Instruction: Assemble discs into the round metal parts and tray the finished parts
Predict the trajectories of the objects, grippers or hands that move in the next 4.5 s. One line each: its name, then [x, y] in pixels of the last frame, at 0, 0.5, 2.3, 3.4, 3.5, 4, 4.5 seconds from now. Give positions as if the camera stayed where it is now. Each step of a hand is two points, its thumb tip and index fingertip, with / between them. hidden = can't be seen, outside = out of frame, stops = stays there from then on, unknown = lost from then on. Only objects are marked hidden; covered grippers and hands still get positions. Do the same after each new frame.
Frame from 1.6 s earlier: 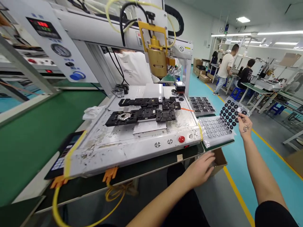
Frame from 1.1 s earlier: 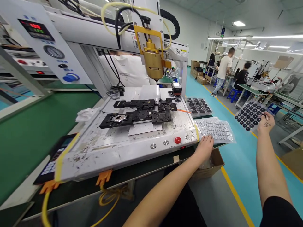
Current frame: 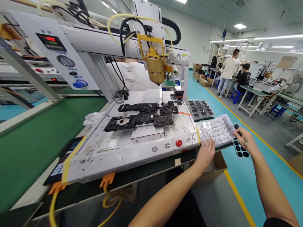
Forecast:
clear tray of round discs: [240, 145] [235, 139] [162, 173] [156, 172] [158, 168] stops
stack of clear plastic trays: [216, 131] [215, 133] [209, 135] stops
left hand: [212, 149]/[215, 141] [212, 149]/[215, 140] [162, 177]/[168, 174] [147, 192]/[155, 189] [143, 209]/[149, 202] unknown
right hand: [233, 133]/[235, 135] [229, 130]/[232, 132] [156, 195]/[146, 189] [166, 179]/[161, 167] [166, 187]/[161, 171] unknown

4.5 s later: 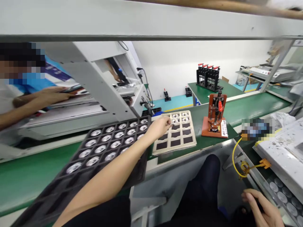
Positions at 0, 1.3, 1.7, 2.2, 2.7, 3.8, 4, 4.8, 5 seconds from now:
round metal watch case: hidden outside outside outside outside [291, 183] [284, 190] [272, 189] [272, 190]
round metal watch case: [169, 124] outside outside outside outside outside outside hidden hidden
round metal disc: hidden hidden hidden hidden hidden outside outside [293, 212] [290, 211]
left hand: [173, 127]/[172, 126] outside outside outside outside [299, 200]/[294, 180] [294, 208]/[288, 186] [272, 184]/[276, 182] [272, 185]/[277, 184]
right hand: [248, 195]/[244, 191] outside outside outside outside outside outside [299, 211]/[297, 219] [297, 210]/[295, 221]

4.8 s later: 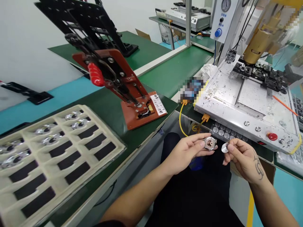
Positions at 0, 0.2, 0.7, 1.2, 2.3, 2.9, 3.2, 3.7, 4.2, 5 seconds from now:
round metal watch case: [210, 143] [210, 144] [209, 145] [209, 144] [210, 146] [210, 147] [210, 147] [211, 145] [209, 140] [170, 146]
round metal disc: [225, 148] [223, 148] [222, 149] [221, 149] [212, 148] [211, 148] [211, 148] [211, 146] [209, 140] [170, 146]
left hand: [208, 143]/[212, 134] [208, 144]/[213, 135] [207, 144]/[213, 136] [208, 145]/[212, 137] [211, 146]/[215, 137] [212, 147]/[216, 138] [211, 148]/[215, 139] [211, 150]/[215, 140] [209, 145]/[206, 137] [190, 139]/[192, 138]
right hand: [227, 145]/[228, 150] [226, 146]/[227, 152] [226, 147]/[228, 153] [225, 146]/[227, 154] [216, 146]/[219, 152] [216, 147]/[218, 153] [215, 147]/[218, 152] [214, 146]/[220, 150] [210, 141]/[210, 141] [191, 143]/[183, 132]

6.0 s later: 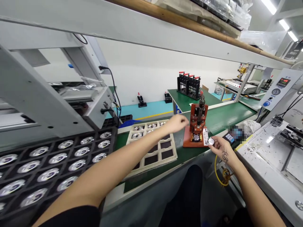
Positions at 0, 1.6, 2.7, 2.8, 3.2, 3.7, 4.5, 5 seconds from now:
round metal watch case: [211, 141] [193, 137] hidden hidden hidden hidden hidden hidden
round metal watch case: [196, 137] [178, 137] [194, 159] [189, 164] [35, 188] [88, 178] hidden hidden
round metal watch case: [165, 131] [165, 131] [165, 131] [165, 131] [165, 131] [165, 131] [203, 140] [267, 173]
round metal disc: [211, 141] [193, 137] hidden hidden hidden hidden hidden hidden
red toggle press handle: [202, 93] [206, 91] [203, 116] stops
left hand: [191, 120]/[190, 122] [179, 143]/[182, 136] [200, 170]/[199, 152] [191, 166]/[189, 159] [51, 185]/[54, 187] [92, 173]/[90, 180] [200, 138]/[201, 140] [267, 175]/[268, 181]
right hand: [209, 144]/[209, 139] [211, 86]/[199, 88] [200, 157]/[196, 158] [196, 163]/[193, 163] [203, 180]/[202, 175] [207, 185]/[206, 181] [237, 174]/[228, 168] [262, 179]/[263, 168]

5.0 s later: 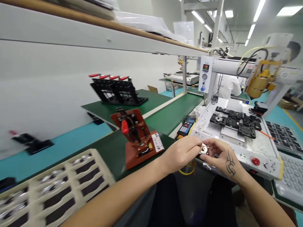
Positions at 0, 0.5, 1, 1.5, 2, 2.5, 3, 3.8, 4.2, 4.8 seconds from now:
round metal watch case: [219, 119] [218, 117] [217, 107] [206, 112] [202, 129] [206, 155] [204, 158] [196, 170] [195, 172] [194, 173]
round metal watch case: [204, 149] [251, 133] [227, 117] [216, 117] [219, 118] [219, 118] [219, 118] [219, 118] hidden hidden
round metal disc: hidden hidden hidden hidden hidden hidden [259, 146] [215, 174] [213, 177] [212, 179]
left hand: [201, 152]/[203, 155] [219, 122]/[220, 117] [219, 112]/[219, 108] [207, 118]/[208, 112] [205, 137]/[204, 125] [206, 163]/[206, 151] [205, 168]/[204, 154] [197, 171]/[202, 166] [197, 174]/[203, 166] [196, 174]/[202, 168]
right hand: [200, 157]/[202, 146] [246, 136]/[249, 131] [223, 120]/[227, 117] [217, 119]/[218, 119] [235, 117]/[233, 115] [269, 156]/[271, 158] [258, 146]/[262, 150] [216, 171]/[217, 173] [215, 173]/[217, 181] [214, 175]/[218, 183]

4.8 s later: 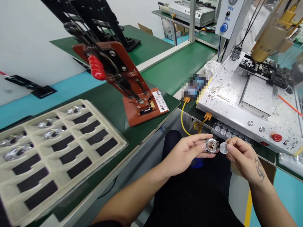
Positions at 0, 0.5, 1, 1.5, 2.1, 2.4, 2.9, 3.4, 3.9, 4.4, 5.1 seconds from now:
round metal watch case: hidden hidden hidden hidden hidden hidden hidden hidden [132, 109] [135, 108] outside
round metal watch case: [212, 146] [211, 147] [212, 148] [212, 148] [209, 142] [206, 138] [193, 141] [189, 121] [167, 104] [154, 101] [142, 108]
round metal disc: hidden hidden hidden hidden hidden hidden hidden hidden [132, 109] [135, 108] outside
round metal disc: [223, 148] [214, 148] [213, 149] [213, 149] [209, 143] [206, 138] [193, 141] [189, 121] [167, 104] [154, 101] [142, 108]
red toggle press handle: [97, 67] [97, 67] [97, 67] [97, 67] [97, 67] [97, 67] [97, 67] [104, 84] outside outside outside
left hand: [209, 144]/[214, 137] [212, 146]/[216, 137] [214, 147]/[218, 139] [213, 149]/[218, 140] [209, 147]/[210, 126] [209, 144]/[204, 140] [195, 142]/[193, 142] [104, 76]/[112, 95] unknown
right hand: [227, 145]/[229, 152] [217, 145]/[220, 151] [216, 147]/[219, 152] [217, 146]/[219, 152] [213, 145]/[212, 144] [207, 140]/[208, 140] [197, 146]/[187, 133] [191, 130]/[187, 118] [166, 110]/[166, 101] [154, 107]/[153, 100] [143, 111]/[145, 107]

